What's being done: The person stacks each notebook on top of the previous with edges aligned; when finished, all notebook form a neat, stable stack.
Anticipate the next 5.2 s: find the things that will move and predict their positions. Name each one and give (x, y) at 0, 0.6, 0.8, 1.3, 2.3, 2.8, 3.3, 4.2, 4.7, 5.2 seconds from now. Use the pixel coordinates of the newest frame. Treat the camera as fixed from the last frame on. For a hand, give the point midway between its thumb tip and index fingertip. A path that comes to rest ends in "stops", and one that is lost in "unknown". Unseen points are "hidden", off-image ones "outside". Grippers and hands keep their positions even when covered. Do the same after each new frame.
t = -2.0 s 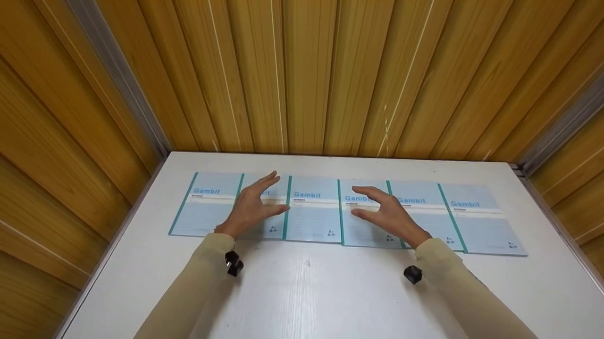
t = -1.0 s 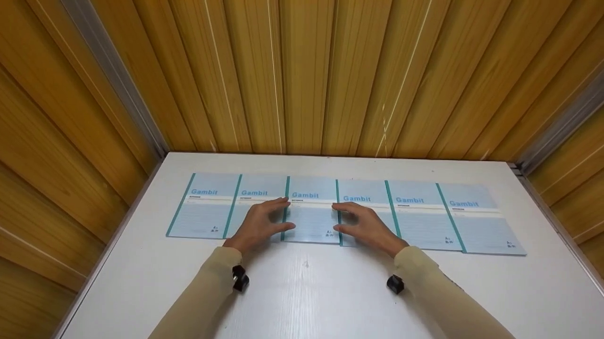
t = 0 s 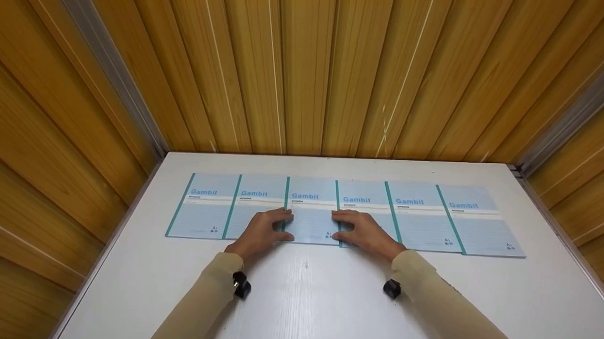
light blue Gambit notebook: (311, 210) (312, 210) (311, 210) (312, 210) (311, 219) (312, 224) (312, 227) stops
left hand: (299, 232) (299, 232) (299, 232) (299, 232) (299, 243) (298, 249) (297, 252) (290, 254) (287, 258) (289, 264)
right hand: (336, 230) (336, 230) (336, 230) (336, 231) (337, 241) (337, 247) (338, 250) (344, 253) (347, 262) (344, 264)

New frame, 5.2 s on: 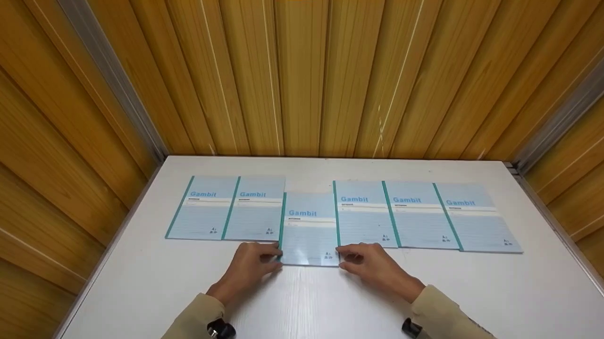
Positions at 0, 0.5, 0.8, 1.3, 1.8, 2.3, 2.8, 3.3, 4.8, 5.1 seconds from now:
light blue Gambit notebook: (310, 228) (310, 226) (310, 228) (310, 224) (310, 222) (311, 218) (316, 210) (333, 205) (364, 210) (366, 212)
left hand: (287, 263) (286, 252) (289, 250) (287, 243) (287, 244) (286, 243) (292, 238) (309, 232) (342, 234) (347, 237)
right hand: (343, 262) (341, 263) (343, 259) (346, 248) (345, 244) (344, 243) (352, 234) (368, 230) (399, 231) (402, 234)

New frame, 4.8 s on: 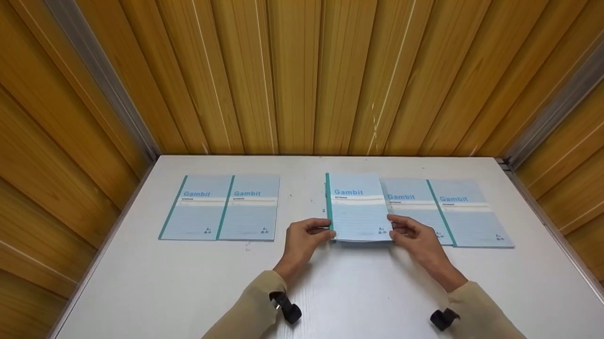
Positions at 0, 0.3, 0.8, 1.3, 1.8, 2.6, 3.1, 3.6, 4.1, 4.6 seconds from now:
light blue Gambit notebook: (359, 207) (361, 209) (359, 210) (359, 210) (358, 210) (358, 209) (349, 213) (348, 213) (348, 213) (339, 213)
left hand: (338, 232) (342, 235) (340, 235) (342, 234) (342, 236) (342, 232) (332, 238) (330, 245) (329, 243) (320, 244)
right hand: (394, 228) (397, 230) (394, 233) (391, 238) (392, 242) (392, 243) (384, 245) (383, 244) (381, 245) (371, 243)

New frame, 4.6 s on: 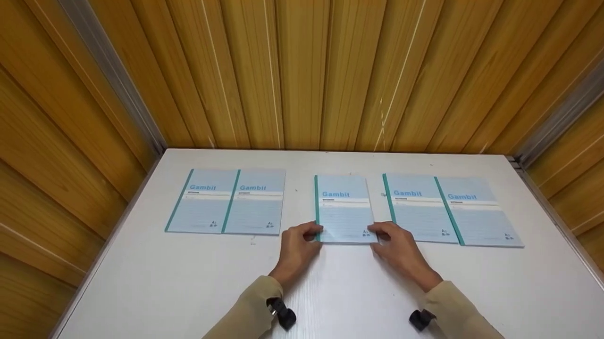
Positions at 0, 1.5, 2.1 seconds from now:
left hand: (325, 239) (319, 234) (305, 226)
right hand: (377, 240) (370, 232) (358, 219)

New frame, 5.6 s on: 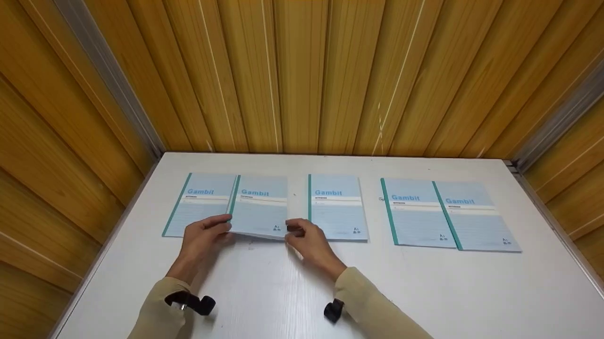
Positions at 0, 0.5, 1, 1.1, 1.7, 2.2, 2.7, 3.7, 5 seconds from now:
light blue Gambit notebook: (261, 205) (262, 206) (263, 204) (264, 204) (284, 196) (305, 196) (322, 198) (339, 205) (338, 206)
left hand: (235, 225) (236, 228) (239, 230) (240, 230) (261, 226) (283, 225) (299, 226) (318, 233) (315, 235)
right hand: (291, 233) (293, 227) (296, 223) (297, 222) (318, 218) (340, 219) (355, 223) (372, 230) (370, 237)

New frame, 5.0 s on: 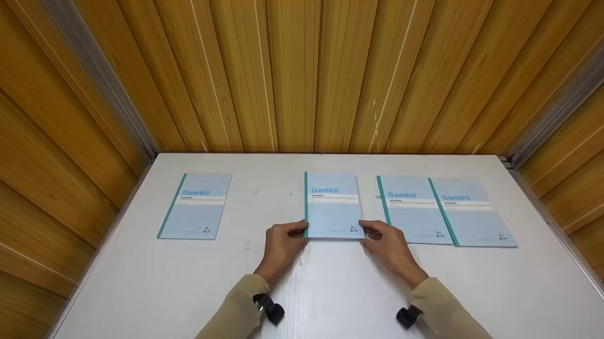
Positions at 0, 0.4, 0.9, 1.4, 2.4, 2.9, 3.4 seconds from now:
left hand: (312, 235) (312, 235) (312, 236) (312, 236) (306, 234) (280, 227) (257, 223)
right hand: (367, 235) (366, 234) (365, 234) (366, 236) (361, 224) (339, 223) (317, 222)

